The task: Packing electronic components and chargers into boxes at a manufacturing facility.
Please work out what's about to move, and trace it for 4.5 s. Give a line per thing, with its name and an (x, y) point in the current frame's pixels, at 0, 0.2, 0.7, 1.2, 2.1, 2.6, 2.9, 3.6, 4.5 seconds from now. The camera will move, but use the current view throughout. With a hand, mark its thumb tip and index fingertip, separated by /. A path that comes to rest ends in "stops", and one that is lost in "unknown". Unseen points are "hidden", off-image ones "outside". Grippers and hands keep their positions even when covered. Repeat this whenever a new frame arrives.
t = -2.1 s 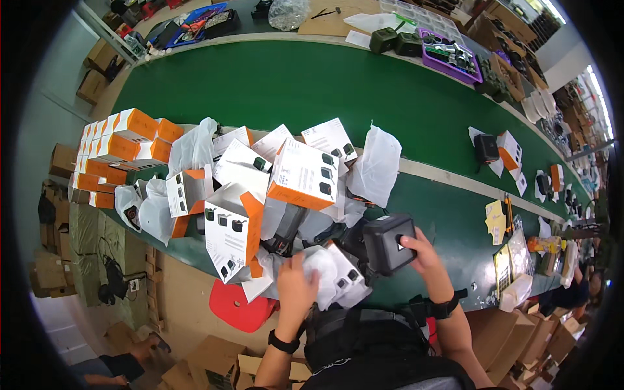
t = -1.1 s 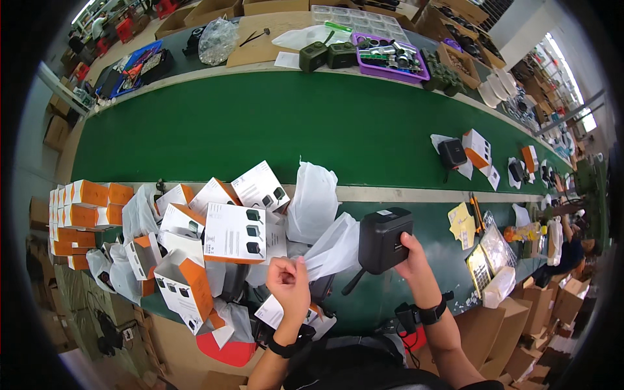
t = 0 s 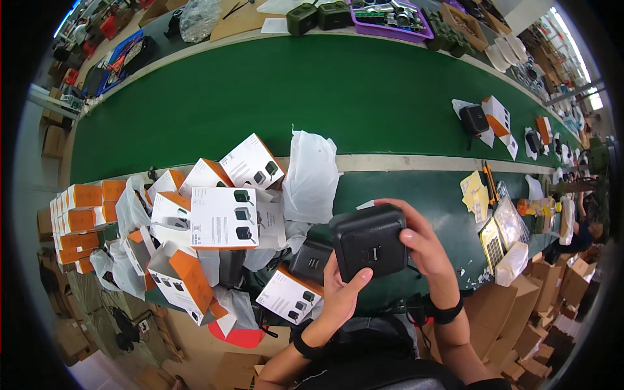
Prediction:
black portable speaker: (371, 243) (364, 255) (369, 272) (392, 255) (411, 232) (436, 208) (411, 196) (429, 175) (424, 97)
white plastic bag: (366, 205) (359, 217) (341, 247) (353, 271) (318, 248) (334, 229) (368, 206) (400, 162) (419, 118)
left hand: (370, 271)/(356, 240) (369, 269)/(352, 244) (390, 295)/(357, 257) (360, 287)/(357, 275) (323, 278)/(306, 306) (329, 261)/(314, 288) (353, 229)/(350, 228) (391, 236)/(389, 218) (306, 236)/(292, 220)
right hand: (404, 221)/(378, 210) (392, 224)/(377, 209) (402, 221)/(368, 220) (383, 253)/(361, 234) (415, 227)/(413, 230) (420, 234)/(426, 240) (432, 209)/(408, 203) (435, 201)/(410, 200) (325, 144)/(328, 130)

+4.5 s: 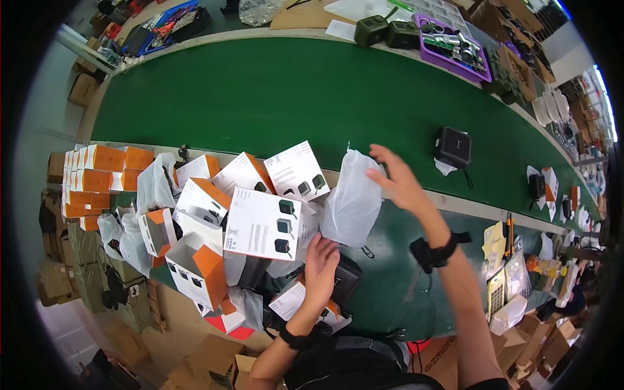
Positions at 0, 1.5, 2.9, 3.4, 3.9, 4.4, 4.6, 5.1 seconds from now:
white plastic bag: (352, 199) (484, 146) stops
black portable speaker: hidden (364, 244) (382, 286) (381, 263) (459, 157) (518, 203) stops
left hand: (335, 253)/(322, 233) (351, 263)/(344, 227) (340, 270)/(378, 260) (345, 251)/(389, 260) (362, 263)/(374, 263) (415, 293)/(412, 292) (395, 284)/(394, 289) (416, 300)/(408, 299)
right hand: (374, 168)/(378, 154) (415, 210)/(408, 195) (388, 316)/(411, 257) (400, 262)/(394, 237) (452, 168)/(474, 154) (429, 196)/(451, 179) (409, 214)/(421, 201) (472, 205)/(469, 197)

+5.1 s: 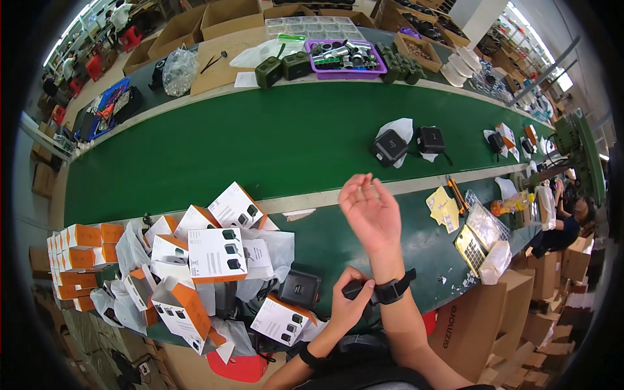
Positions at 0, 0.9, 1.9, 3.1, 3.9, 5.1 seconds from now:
white and orange product box: (216, 254) (216, 254) (216, 254) (216, 254) (227, 253) (317, 152)
white paper leaflet: (256, 256) (256, 256) (256, 256) (256, 256) (256, 256) (359, 152)
left hand: (369, 280)/(361, 282) (384, 360)/(370, 341) (402, 352)/(383, 350) (344, 307)/(336, 309) (233, 277)/(214, 229) (312, 207)/(293, 176)
right hand: (376, 180)/(372, 175) outside/(274, 388) outside (288, 360)/(287, 354) (308, 248)/(305, 213) (371, 151)/(370, 158)

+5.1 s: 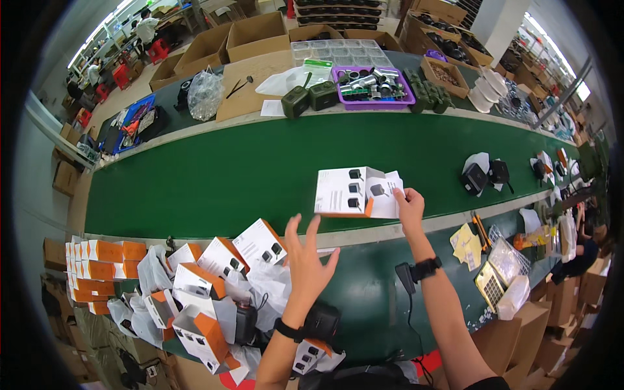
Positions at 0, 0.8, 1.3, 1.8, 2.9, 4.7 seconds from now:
black portable speaker: (322, 321) (323, 317) (330, 316) (354, 326) (352, 319) (388, 184)
white and orange product box: (343, 192) (366, 188) stops
white paper leaflet: (384, 191) (428, 186) stops
white plastic bag: (273, 286) (273, 286) (273, 286) (273, 286) (273, 286) (308, 215)
left hand: (335, 249)/(318, 220) (324, 328)/(305, 298) (327, 333)/(310, 303) (356, 345)/(320, 302) (364, 334)/(356, 304) (310, 318)/(301, 301)
right hand: (396, 189)/(396, 196) (414, 210)/(424, 211) (331, 304)/(338, 298) (344, 316)/(342, 306) (366, 306)/(341, 292) (345, 198)/(348, 196)

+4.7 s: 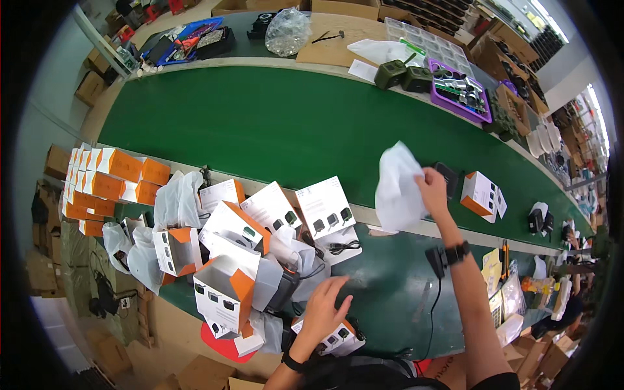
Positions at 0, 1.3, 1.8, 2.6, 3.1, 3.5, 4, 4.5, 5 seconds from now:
white plastic bag: (400, 189) (476, 148) stops
white and orange product box: (326, 208) (329, 210) (423, 150) (426, 187) (442, 193) (436, 210) (391, 245) (399, 249) (390, 251)
coiled black cable: (343, 247) (355, 250) (403, 158) stops
white paper leaflet: hidden hidden hidden (417, 195) (430, 201) (431, 180) stops
left hand: (353, 297)/(350, 278) (353, 264)/(351, 246) (386, 226)/(387, 207) (375, 208)/(364, 201) (382, 210)/(377, 218) (373, 211)/(361, 199) (394, 258)/(379, 233) (412, 275)/(393, 241) (411, 281)/(402, 247)
right hand: (415, 183)/(418, 183) (332, 198)/(335, 180) (429, 165)/(457, 144) (458, 186)/(461, 180) (474, 198)/(485, 192) (483, 212)/(471, 198) (438, 276)/(430, 254) (425, 289)/(457, 265) (414, 297)/(446, 253)

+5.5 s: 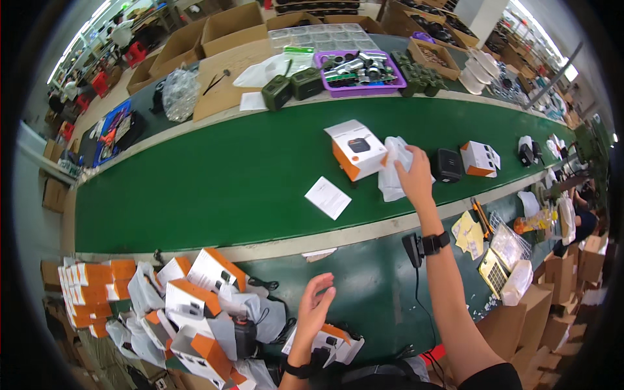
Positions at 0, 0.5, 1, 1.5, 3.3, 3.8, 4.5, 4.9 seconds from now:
black portable speaker: (448, 165) (448, 164) (453, 199) (447, 218) (465, 170) stops
white plastic bag: (395, 171) (413, 167) stops
white and orange product box: (328, 343) (328, 343) (328, 343) (328, 343) (331, 304) (310, 280) (278, 146) (292, 161)
left hand: (333, 290)/(330, 276) (314, 291)/(314, 281) (317, 308)/(315, 299) (333, 315)/(330, 305) (337, 312)/(306, 285) (340, 298)/(329, 287) (313, 173)/(331, 149) (310, 162)/(275, 138)
right hand: (395, 164)/(409, 148) (439, 175)/(464, 163) (457, 220)/(454, 194) (459, 228)/(416, 219) (380, 318)/(373, 317) (340, 278)/(333, 261) (364, 207)/(364, 208) (360, 218)/(367, 204)

